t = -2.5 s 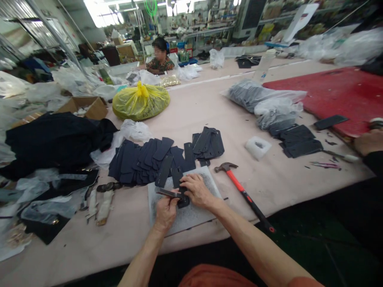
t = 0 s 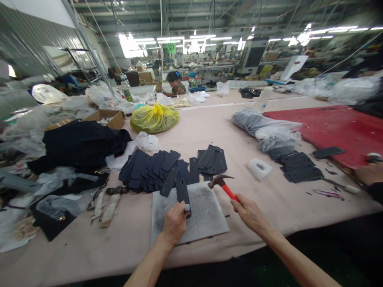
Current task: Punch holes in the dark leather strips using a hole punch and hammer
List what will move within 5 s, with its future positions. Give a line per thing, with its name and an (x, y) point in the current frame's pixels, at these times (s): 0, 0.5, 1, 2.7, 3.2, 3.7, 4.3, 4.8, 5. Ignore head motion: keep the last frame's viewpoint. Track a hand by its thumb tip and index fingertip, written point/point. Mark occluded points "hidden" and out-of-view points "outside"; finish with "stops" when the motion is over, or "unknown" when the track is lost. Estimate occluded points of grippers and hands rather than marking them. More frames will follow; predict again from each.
metal hole punch: (187, 209) (180, 207) (166, 202) (163, 199) stops
dark leather strip: (194, 170) (194, 170) (194, 170) hidden (183, 167) (211, 163) hidden hidden hidden
dark leather strip: (171, 160) (171, 160) (171, 160) (171, 160) (171, 160) (171, 160) (171, 160) (173, 153) (182, 151)
left hand: (185, 211)/(189, 205) (182, 209)/(187, 204) (174, 204)/(176, 202) (170, 202)/(172, 200) unknown
right hand: (234, 199)/(232, 204) (194, 209)/(186, 204) (189, 196)/(190, 187) (181, 162)/(179, 157) (185, 162)/(188, 162) (210, 160)/(213, 158) (165, 166)/(169, 161) (168, 156)/(171, 155) (189, 152)/(187, 155)

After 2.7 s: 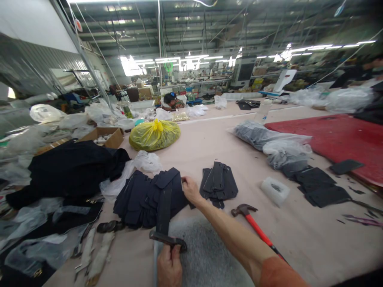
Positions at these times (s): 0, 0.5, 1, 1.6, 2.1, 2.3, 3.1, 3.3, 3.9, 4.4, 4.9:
metal hole punch: (167, 240) (166, 239) (166, 238) (169, 240) (169, 240) (168, 238) (163, 242) (163, 242) (175, 225) (179, 229) (184, 230)
dark leather strip: hidden (188, 191) (219, 183) hidden hidden hidden hidden hidden hidden hidden hidden
dark leather strip: (167, 178) (167, 178) (167, 178) (167, 178) (176, 173) (187, 171) (199, 256) (194, 255) (191, 257) (190, 259) (193, 264)
right hand: (186, 185)/(182, 180) (190, 186)/(193, 184) (218, 181)/(221, 179) (168, 193)/(172, 186) (171, 179)/(174, 178) (195, 176)/(192, 178) (204, 224)/(198, 221) (193, 223)/(190, 219) outside/(195, 256) outside/(196, 255) unknown

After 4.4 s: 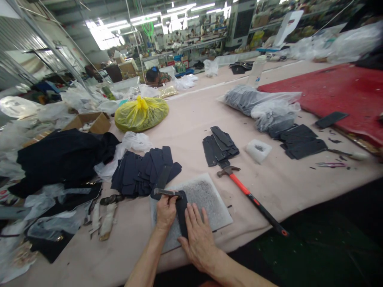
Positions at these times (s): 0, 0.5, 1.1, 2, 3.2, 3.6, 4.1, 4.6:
red and black claw hammer: (250, 195) (250, 195) (248, 193) (214, 198) (249, 199) (251, 204) stops
metal hole punch: (168, 193) (173, 194) (176, 192) (179, 195) (178, 192) (176, 192) (162, 192) (166, 197)
dark leather strip: (182, 214) (184, 217) (186, 221) stops

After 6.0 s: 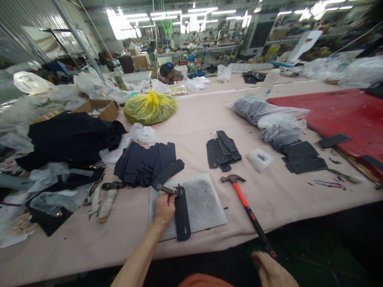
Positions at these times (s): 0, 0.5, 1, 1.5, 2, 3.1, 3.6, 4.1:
red and black claw hammer: (247, 207) (247, 207) (247, 207) (247, 207) (247, 207) (245, 215) (245, 197) (360, 139)
metal hole punch: (168, 191) (167, 191) (168, 192) (167, 199) (168, 199) (178, 196) (180, 194) (177, 194)
dark leather strip: (182, 214) (181, 213) (180, 191) stops
left hand: (173, 194)/(176, 191) (173, 194)/(176, 192) (174, 195)/(177, 192) (175, 201)/(179, 198) (176, 201)/(179, 198) (178, 203)/(183, 198) (178, 203)/(182, 200) (177, 202)/(182, 197)
right hand: (249, 255)/(242, 249) (183, 241)/(180, 213) (182, 215)/(182, 190) (187, 205)/(184, 190) (188, 204)/(185, 189) (238, 207)/(241, 210) (232, 202)/(232, 207) (309, 163)/(286, 170)

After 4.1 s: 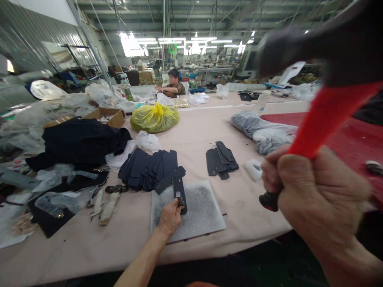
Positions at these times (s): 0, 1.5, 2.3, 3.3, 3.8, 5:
red and black claw hammer: (305, 143) (236, 203) (230, 202) (233, 199) (234, 207) (234, 207)
metal hole punch: (179, 198) (182, 198) (181, 202) (179, 198) hidden (152, 195)
dark leather strip: (180, 195) (180, 195) (180, 195) (180, 195) (179, 196) (189, 184)
right hand: (279, 158)/(267, 165) (228, 203)/(234, 213) (219, 197)/(227, 207) (220, 204)/(215, 196) (187, 210)/(182, 198) (191, 174)/(190, 173)

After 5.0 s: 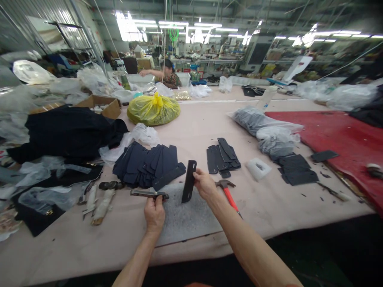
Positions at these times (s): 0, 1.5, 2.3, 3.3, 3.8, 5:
metal hole punch: (150, 194) (154, 195) (152, 194) (172, 186) (171, 190) (176, 189)
dark leather strip: (189, 182) (217, 158) stops
dark leather strip: (169, 176) (169, 176) (169, 168) (186, 220) stops
left hand: (160, 196)/(160, 197) (162, 196)/(162, 197) (161, 196)/(162, 196) (177, 190)/(179, 190) (177, 193)/(179, 191) (179, 194)/(182, 190)
right hand: (192, 173)/(191, 172) (219, 151)/(220, 145) (179, 172)/(179, 170) (189, 216)/(185, 201) (188, 217)/(185, 200) (193, 215)/(190, 205)

